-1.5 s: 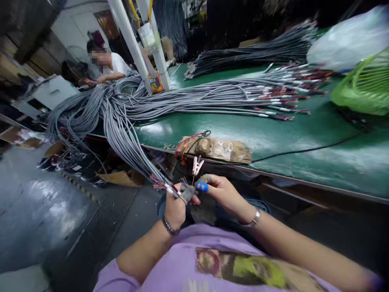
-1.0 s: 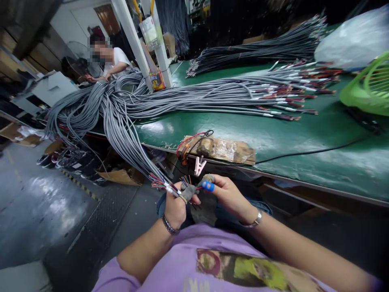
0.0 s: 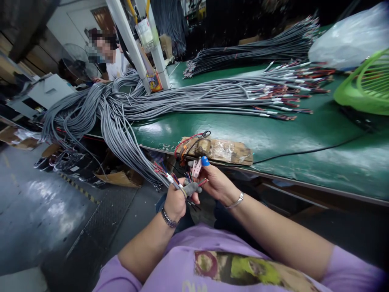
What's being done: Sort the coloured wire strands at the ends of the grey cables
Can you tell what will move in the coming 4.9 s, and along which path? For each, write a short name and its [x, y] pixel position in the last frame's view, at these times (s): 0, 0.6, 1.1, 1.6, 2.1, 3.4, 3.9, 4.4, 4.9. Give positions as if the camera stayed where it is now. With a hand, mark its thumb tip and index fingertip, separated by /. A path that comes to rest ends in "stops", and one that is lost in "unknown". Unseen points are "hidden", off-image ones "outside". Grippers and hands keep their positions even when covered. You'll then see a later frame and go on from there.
bunch of grey cables with coloured wire ends: [174, 182] [170, 191] [172, 187] [172, 187] [174, 187] [176, 194] [176, 195] [176, 194] [171, 192]
left hand: [197, 182]/[197, 190] [192, 185]/[195, 191] [194, 181]/[194, 188] [193, 182]/[193, 189] [195, 182]/[194, 190] [196, 190]/[198, 200] [196, 191]/[198, 202] [196, 189]/[197, 201] [190, 187]/[193, 195]
right hand: [203, 156]/[194, 167] [201, 160]/[194, 168] [198, 160]/[195, 166] [199, 159]/[195, 167] [201, 159]/[196, 168] [196, 188]/[196, 189] [193, 186]/[197, 191] [192, 181]/[195, 190] [198, 179]/[199, 184]

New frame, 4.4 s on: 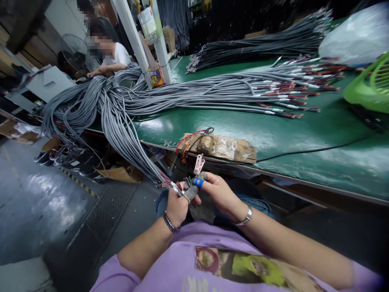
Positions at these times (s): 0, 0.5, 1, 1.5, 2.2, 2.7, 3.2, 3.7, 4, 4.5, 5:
bunch of grey cables with coloured wire ends: [177, 190] [172, 189] [172, 181] [175, 180] [173, 184] [175, 184] [180, 193] [177, 190] [178, 190] [168, 188] [173, 181]
left hand: [197, 185]/[198, 197] [192, 183]/[194, 192] [197, 179]/[199, 185] [199, 178]/[199, 186] [196, 178]/[198, 185] [198, 179]/[198, 185] [201, 189]/[200, 199] [197, 186]/[199, 194] [200, 188]/[199, 198] [191, 182]/[194, 186] [199, 179]/[200, 184]
right hand: [194, 178]/[197, 186] [200, 175]/[200, 180] [204, 159]/[199, 171] [205, 153]/[198, 166] [206, 157]/[199, 167] [203, 154]/[198, 162] [198, 185]/[198, 189] [200, 185]/[198, 183] [194, 184]/[196, 186] [205, 168]/[202, 177] [204, 155]/[194, 164]

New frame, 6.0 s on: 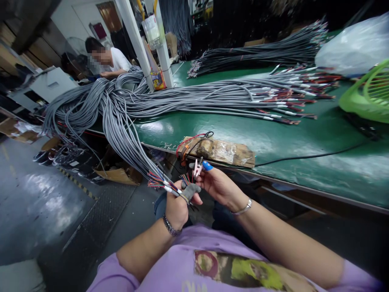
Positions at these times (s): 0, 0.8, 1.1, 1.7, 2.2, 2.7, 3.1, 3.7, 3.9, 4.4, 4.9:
bunch of grey cables with coloured wire ends: [171, 188] [172, 186] [172, 191] [181, 198] [181, 214] [144, 218] [176, 203] [175, 194] stops
left hand: [196, 185]/[197, 189] [196, 184]/[196, 189] [194, 187]/[195, 193] [202, 207]/[197, 188] [200, 219]/[199, 197] [155, 211]/[168, 215] [200, 200]/[203, 191] [197, 191]/[197, 201] [195, 190]/[197, 200] [195, 192]/[196, 203] [196, 194]/[196, 205]
right hand: [202, 162]/[196, 169] [205, 156]/[197, 165] [210, 160]/[203, 172] [196, 202]/[194, 196] [199, 212]/[195, 207] [209, 200]/[209, 202] [199, 199]/[202, 197] [196, 189]/[201, 193] [198, 189]/[202, 193] [192, 189]/[194, 192] [192, 191]/[193, 192]

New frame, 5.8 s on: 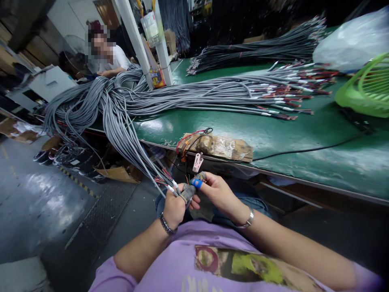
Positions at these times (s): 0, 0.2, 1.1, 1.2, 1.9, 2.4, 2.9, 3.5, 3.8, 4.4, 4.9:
bunch of grey cables with coloured wire ends: [174, 189] [175, 189] [176, 173] [176, 173] [173, 180] [174, 173] [177, 170] [173, 181] [175, 177] [176, 179] [178, 193]
left hand: [194, 185]/[196, 197] [194, 184]/[195, 197] [198, 179]/[199, 187] [199, 180]/[199, 187] [198, 184]/[199, 193] [195, 182]/[195, 190] [195, 180]/[195, 187] [197, 184]/[198, 191] [198, 179]/[199, 187] [199, 181]/[199, 189] [196, 188]/[196, 198]
right hand: [191, 181]/[196, 186] [193, 181]/[196, 186] [204, 153]/[196, 165] [203, 152]/[196, 164] [200, 158]/[196, 165] [204, 156]/[197, 168] [201, 152]/[194, 160] [201, 158]/[196, 164] [202, 157]/[194, 163] [206, 153]/[196, 164] [194, 184]/[198, 187]

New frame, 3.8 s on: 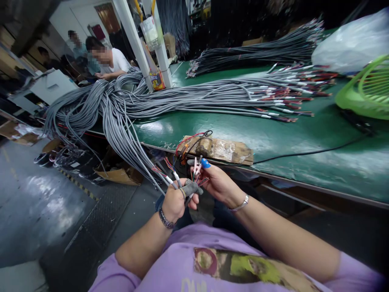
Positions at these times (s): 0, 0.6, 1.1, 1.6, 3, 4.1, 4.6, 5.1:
bunch of grey cables with coloured wire ends: [174, 181] [176, 183] [178, 197] [172, 193] [169, 188] [178, 194] [176, 192] [175, 185]
left hand: [198, 183]/[199, 191] [199, 185]/[199, 193] [197, 192]/[196, 203] [192, 187]/[193, 196] [191, 184]/[193, 190] [197, 190]/[197, 199] [196, 189]/[196, 198] [197, 182]/[197, 191]
right hand: [202, 160]/[194, 166] [206, 156]/[196, 167] [194, 188]/[198, 191] [194, 184]/[196, 188] [204, 160]/[198, 169] [199, 185]/[198, 187] [197, 186]/[199, 188] [204, 156]/[197, 167]

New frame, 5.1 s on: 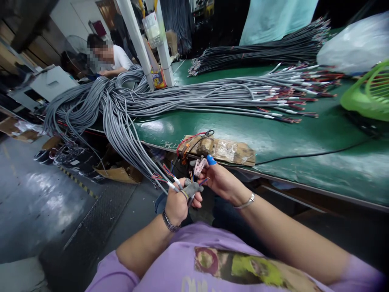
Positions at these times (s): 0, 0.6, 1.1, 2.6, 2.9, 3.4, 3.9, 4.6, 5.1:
bunch of grey cables with coloured wire ends: [176, 185] [177, 184] [173, 186] [180, 192] [180, 194] [175, 193] [176, 193] [174, 191] [171, 189]
left hand: [198, 182]/[198, 191] [199, 181]/[199, 191] [195, 183]/[195, 189] [200, 191]/[196, 195] [200, 191]/[198, 196] [196, 190]/[194, 196] [196, 189]/[195, 196] [194, 188]/[195, 197] [191, 187]/[193, 194]
right hand: [206, 156]/[198, 167] [206, 155]/[199, 166] [203, 159]/[198, 166] [200, 186]/[198, 185] [199, 188]/[201, 191] [194, 185]/[198, 190] [191, 184]/[195, 189] [193, 184]/[197, 189] [196, 179]/[199, 186]

